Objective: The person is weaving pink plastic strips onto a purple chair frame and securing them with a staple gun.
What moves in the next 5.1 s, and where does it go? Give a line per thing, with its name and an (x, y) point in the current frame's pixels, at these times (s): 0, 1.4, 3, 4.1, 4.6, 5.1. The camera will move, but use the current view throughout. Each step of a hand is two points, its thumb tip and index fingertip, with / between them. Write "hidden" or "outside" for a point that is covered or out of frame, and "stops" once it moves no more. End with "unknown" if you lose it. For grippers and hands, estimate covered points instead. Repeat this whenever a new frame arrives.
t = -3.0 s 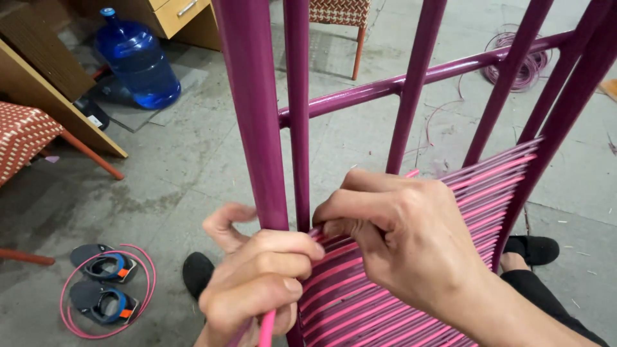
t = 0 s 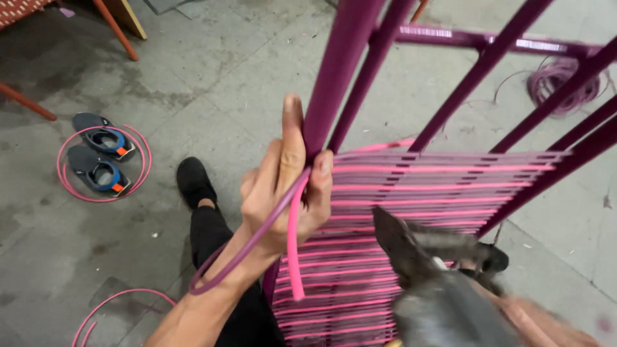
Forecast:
gray metal staple gun: hidden (392, 227) hidden outside stops
yellow-handled shears: hidden hidden outside (448, 346) outside (292, 340)
short pink plastic strip: (294, 227) (282, 201) (265, 245) (184, 257) (185, 250) (170, 248)
purple plastic strip: (253, 241) (241, 222) hidden (188, 235) (182, 235) (180, 229)
left hand: (320, 147)/(287, 100) (307, 136)/(276, 92) (294, 215)/(264, 168) (209, 220)/(244, 198) (221, 210)/(264, 194) (216, 206)/(253, 191)

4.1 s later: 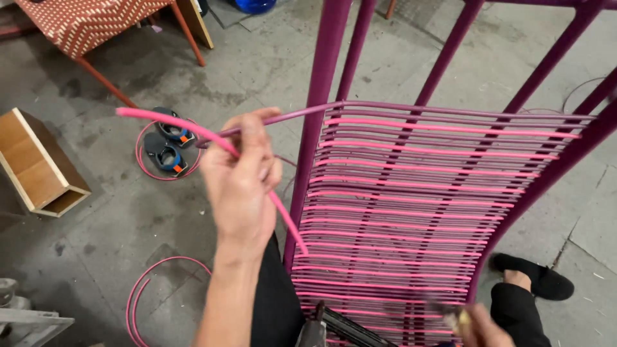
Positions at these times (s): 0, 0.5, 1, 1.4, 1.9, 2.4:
yellow-handled shears: (458, 321) (311, 170) (279, 121) (295, 111) (385, 254) (404, 317)
short pink plastic strip: (227, 147) (228, 143) (218, 143) (209, 148) (239, 115) (296, 145)
purple plastic strip: (231, 131) (227, 131) (227, 131) (214, 139) (252, 72) (297, 118)
left hand: (246, 119)/(272, 116) (254, 112)/(286, 115) (252, 114)/(279, 113) (255, 119)/(280, 118) (278, 94)/(281, 97) (316, 111)/(301, 116)
right hand: (455, 334)/(465, 319) (349, 189)/(333, 189) (329, 159)/(326, 183) (324, 143)/(330, 175) (372, 271)/(385, 271) (382, 318)/(396, 301)

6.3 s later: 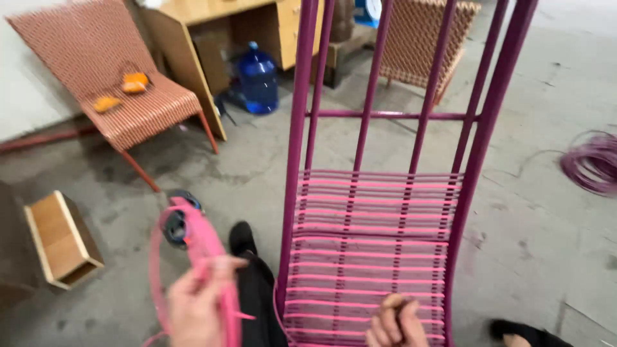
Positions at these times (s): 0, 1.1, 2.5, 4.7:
coiled pink plastic strip: (193, 260) (280, 323) (279, 312) (221, 328)
right hand: (417, 306)/(392, 313) (340, 346)/outside (349, 342)/outside (340, 326)/(307, 314)

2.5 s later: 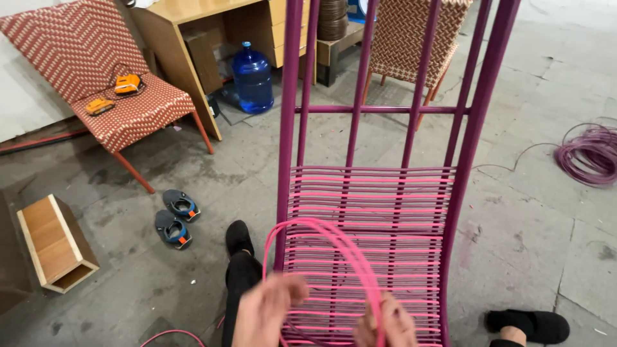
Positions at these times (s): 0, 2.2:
coiled pink plastic strip: (323, 265) (270, 267)
left hand: (291, 298)/(301, 290) (355, 303)/(349, 292)
right hand: (389, 309)/(378, 317) (380, 290)/(348, 272)

